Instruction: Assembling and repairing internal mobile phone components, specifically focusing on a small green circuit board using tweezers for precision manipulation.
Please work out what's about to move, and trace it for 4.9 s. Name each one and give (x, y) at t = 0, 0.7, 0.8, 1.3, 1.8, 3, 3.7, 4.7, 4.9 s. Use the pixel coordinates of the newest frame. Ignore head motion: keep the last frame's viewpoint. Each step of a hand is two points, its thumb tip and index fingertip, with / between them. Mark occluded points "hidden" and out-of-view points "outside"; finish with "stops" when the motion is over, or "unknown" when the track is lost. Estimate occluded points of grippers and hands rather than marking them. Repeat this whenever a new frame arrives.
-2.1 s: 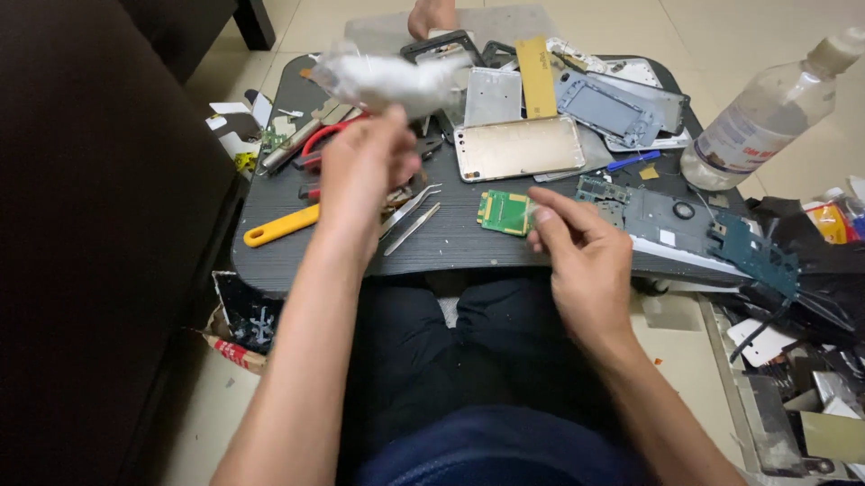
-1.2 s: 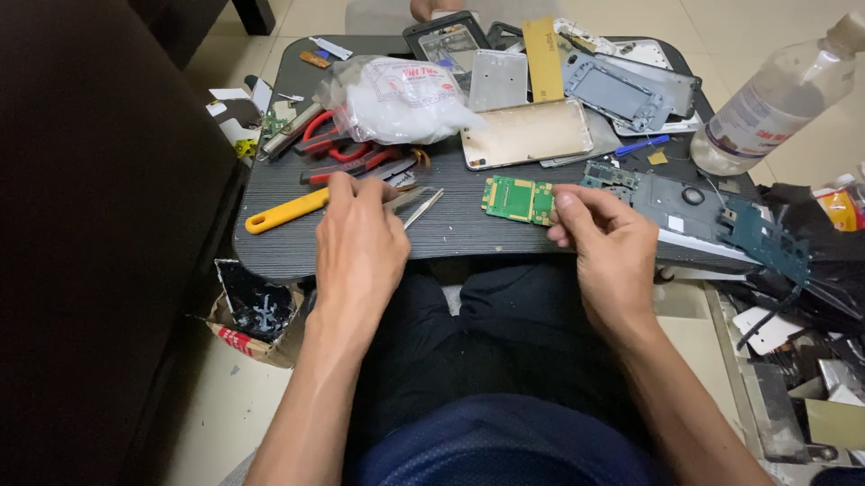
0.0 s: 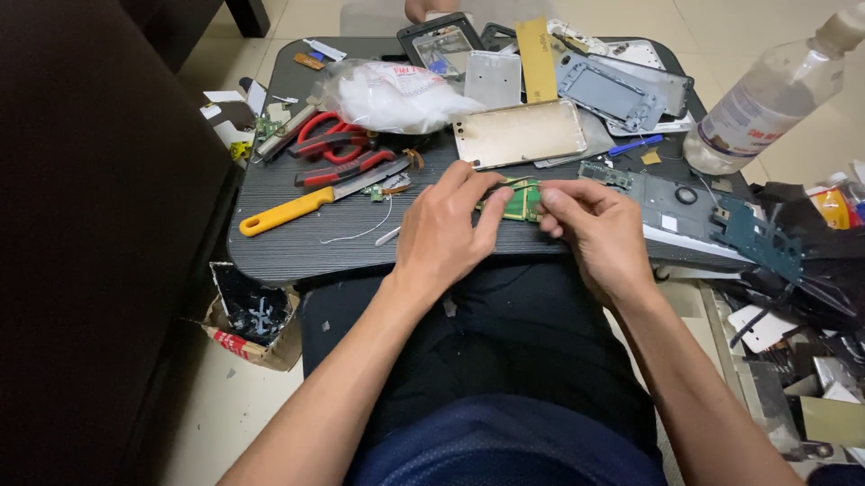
curved metal tweezers: (497, 186) (502, 192) (503, 192) (501, 193) (500, 190) (504, 197) (500, 192) (480, 179) (479, 177)
small white cotton wad: (539, 193) (543, 194) (543, 194) (536, 196) (533, 193) (533, 198) (536, 195) (515, 180) (515, 177)
left hand: (504, 194)/(499, 183) (507, 196)/(498, 191) (507, 198)/(499, 192) (503, 198)/(493, 195) (499, 194)/(489, 195) (504, 200)/(494, 198) (507, 196)/(498, 190) (482, 181)/(474, 184) (481, 180)/(473, 182)
right hand: (546, 192)/(541, 183) (546, 203)/(551, 187) (547, 202)/(550, 188) (543, 199)/(541, 188) (533, 202)/(540, 195) (540, 200)/(539, 187) (548, 196)/(546, 187) (721, 121)/(845, 123) (727, 100)/(805, 90)

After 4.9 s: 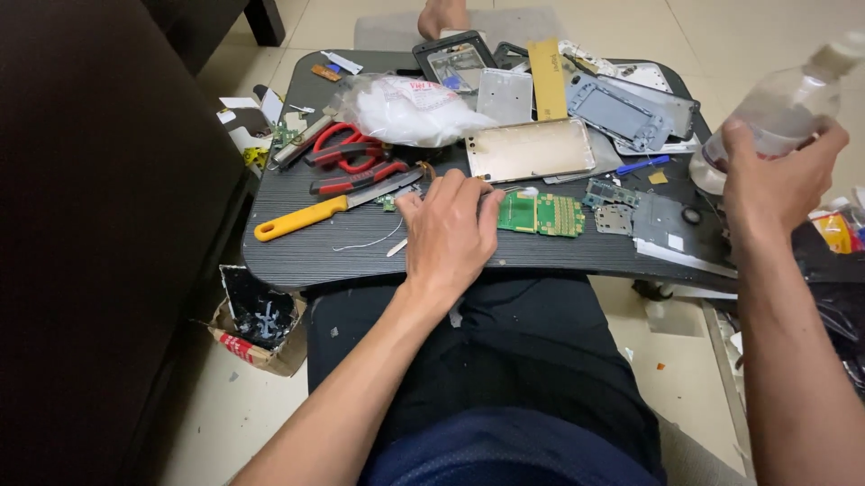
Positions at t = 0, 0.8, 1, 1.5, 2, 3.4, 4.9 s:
curved metal tweezers: (495, 190) (494, 186) (493, 189) (495, 189) (494, 188) (494, 199) (496, 225)
small white cotton wad: (530, 192) (523, 187) (523, 191) (526, 191) (525, 190) (518, 203) (517, 230)
clear plastic bottle with label: (770, 121) (634, 169) (629, 171) (634, 168) (634, 166) (778, 141) (778, 141)
left hand: (497, 193)/(488, 195) (492, 192)/(480, 191) (494, 193)/(483, 195) (494, 195)/(484, 195) (495, 194)/(484, 193) (494, 201)/(482, 202) (490, 227)/(482, 226)
right hand: (738, 126)/(814, 121) (629, 203)/(649, 137) (625, 201)/(636, 139) (623, 200)/(628, 141) (623, 199)/(628, 141) (750, 142)/outside (526, 236)/(540, 202)

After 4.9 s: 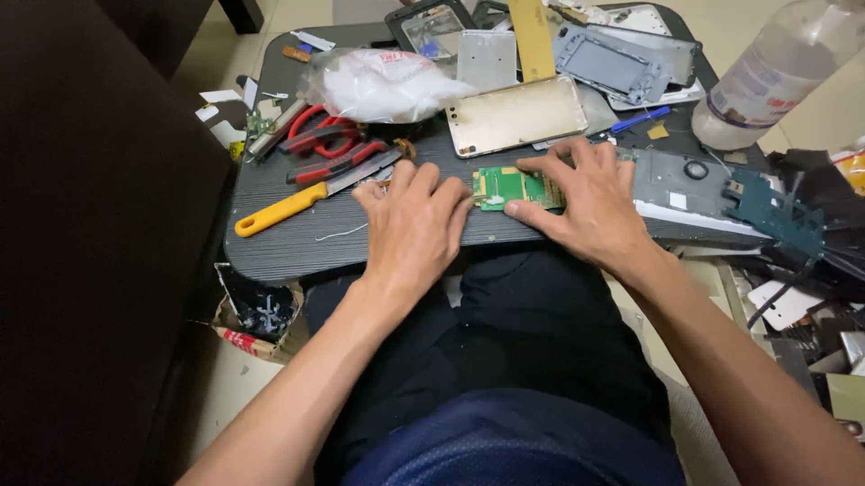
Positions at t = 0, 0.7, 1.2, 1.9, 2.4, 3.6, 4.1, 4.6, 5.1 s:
curved metal tweezers: (473, 197) (480, 194) (477, 180) (477, 189) (476, 182) (478, 194) (477, 182) (482, 185) (461, 172)
small white cotton wad: (495, 200) (500, 196) (498, 182) (499, 190) (495, 183) (501, 194) (497, 184) (503, 186) (496, 167)
left hand: (467, 200)/(458, 200) (472, 193)/(463, 198) (468, 182)/(462, 187) (466, 190)/(462, 193) (465, 183)/(459, 185) (472, 195)/(464, 198) (468, 183)/(461, 185) (474, 186)/(465, 187) (463, 177)/(455, 180)
right hand: (509, 205)/(523, 167) (510, 208)/(525, 166) (509, 209)/(522, 169) (510, 205)/(522, 168) (510, 207)/(519, 168) (512, 205)/(525, 166) (509, 207)/(520, 171) (512, 208)/(525, 169) (509, 197)/(539, 155)

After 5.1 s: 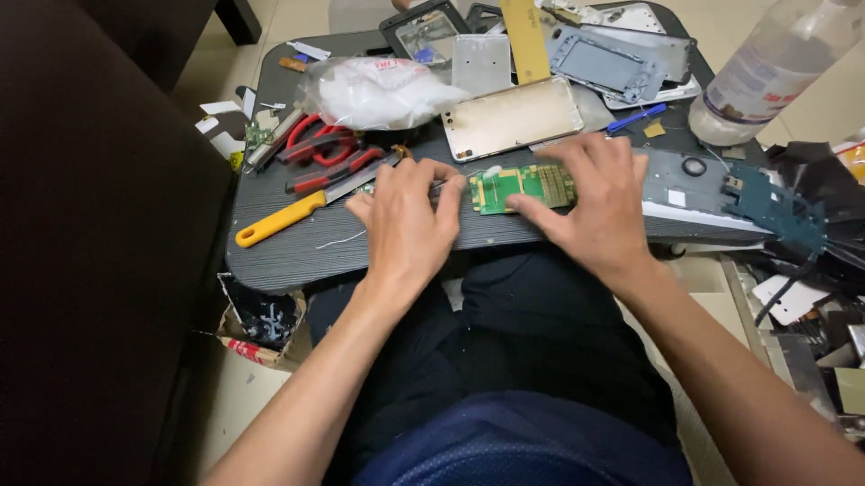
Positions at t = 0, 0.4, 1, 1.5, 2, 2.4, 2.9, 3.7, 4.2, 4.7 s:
curved metal tweezers: (457, 178) (457, 189) (470, 179) (472, 185) (476, 181) (473, 180) (476, 187) stops
small white cotton wad: (492, 171) (507, 174) (508, 175) (507, 179) (491, 182) (487, 180) (483, 193) (493, 197) (486, 186) (490, 191)
left hand: (459, 183)/(452, 185) (472, 186)/(469, 189) (469, 186)/(465, 180) (473, 188)/(470, 187) (466, 176)/(461, 183) (465, 175)/(458, 176) (469, 201)/(472, 207) (462, 208)/(477, 206) (456, 199)/(472, 190) (462, 203)/(476, 198)
right hand: (505, 201)/(534, 158) (498, 181)/(517, 179) (510, 179)/(509, 172) (510, 182)/(507, 175) (493, 211)/(515, 169) (493, 211)/(512, 171) (496, 217)/(512, 173) stops

